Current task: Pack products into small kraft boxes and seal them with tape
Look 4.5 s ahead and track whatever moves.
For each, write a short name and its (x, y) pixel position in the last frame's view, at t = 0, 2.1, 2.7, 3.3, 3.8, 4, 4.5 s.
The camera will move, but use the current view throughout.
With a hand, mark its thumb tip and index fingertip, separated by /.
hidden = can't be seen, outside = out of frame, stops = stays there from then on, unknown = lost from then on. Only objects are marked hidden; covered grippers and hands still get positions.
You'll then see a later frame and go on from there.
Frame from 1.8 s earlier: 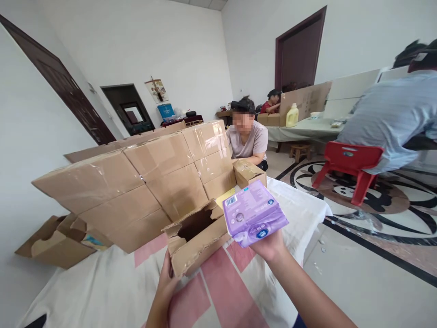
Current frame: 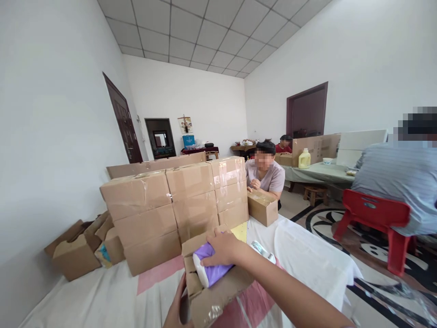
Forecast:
small kraft cardboard box: (214, 278) (214, 274) (218, 275) (216, 275) (223, 270) (222, 276) (219, 257)
left hand: (203, 315)/(188, 270) (202, 316)/(189, 270) (204, 301)/(185, 266) (191, 278)/(177, 253) (198, 275)/(205, 259) (205, 278)/(207, 263) (275, 298)/(280, 298)
right hand: (199, 266)/(207, 244) (215, 252)/(213, 258) (245, 241)/(234, 248) (241, 250)/(236, 235) (251, 249)/(246, 239) (270, 241)/(265, 238) (269, 249)/(267, 253)

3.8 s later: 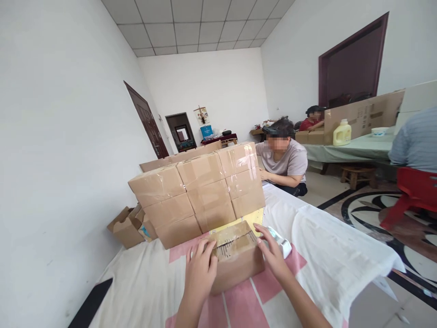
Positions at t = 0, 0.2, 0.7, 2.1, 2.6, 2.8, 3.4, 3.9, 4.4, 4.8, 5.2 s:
small kraft cardboard box: (236, 255) (235, 260) (229, 245) stops
white tape dispenser: (279, 242) (279, 242) (279, 242) (279, 242) (276, 241) (275, 243) (281, 252) (281, 252) (278, 247) (282, 250) (282, 248)
left hand: (210, 257)/(217, 244) (216, 260)/(219, 248) (282, 287)/(289, 288) (285, 277)/(294, 283) (287, 275)/(291, 262) (282, 266)/(276, 246) (288, 256)/(273, 233) (286, 253)/(272, 235) (286, 255)/(272, 236) (286, 257)/(274, 237) (287, 254)/(276, 237)
right hand: (261, 239)/(257, 228) (283, 231)/(279, 228) (285, 239)/(283, 243) (281, 246)/(282, 248) (283, 244)/(283, 245) (285, 245)/(284, 248) unknown

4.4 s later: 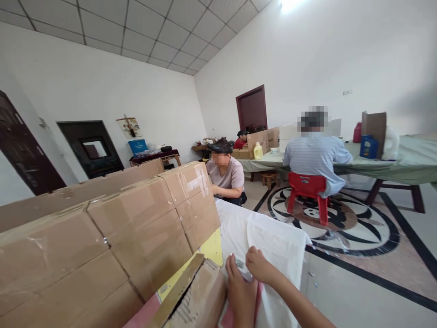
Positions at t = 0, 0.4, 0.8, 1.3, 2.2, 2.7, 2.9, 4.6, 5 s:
left hand: (250, 273)/(235, 258) (250, 276)/(236, 258) (250, 272)/(237, 257) (249, 272)/(237, 257) (249, 273)/(237, 257) (250, 272)/(237, 257) (250, 271)/(238, 257) outside unknown
right hand: (251, 263)/(247, 270) (253, 263)/(252, 270) (255, 265)/(257, 271) (249, 264)/(258, 274) (248, 263)/(254, 279) (250, 266)/(255, 279) (249, 267)/(255, 279) outside unknown

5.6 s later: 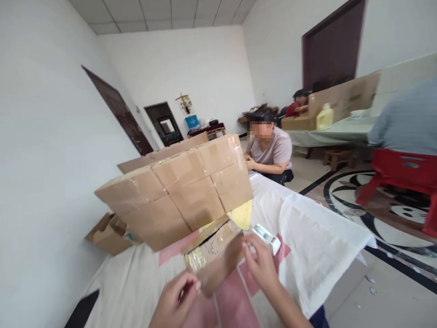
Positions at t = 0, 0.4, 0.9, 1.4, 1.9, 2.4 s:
small kraft cardboard box: (214, 255) (215, 249) (206, 276) (203, 278) (203, 279) (210, 243)
strip of clear tape: (222, 260) (205, 227) (206, 240) (210, 237) (211, 237) (213, 232)
right hand: (243, 245)/(239, 246) (220, 223)/(216, 213) (218, 233)/(216, 236) (218, 234)/(215, 237) (219, 233)/(215, 237) (220, 236)/(221, 239)

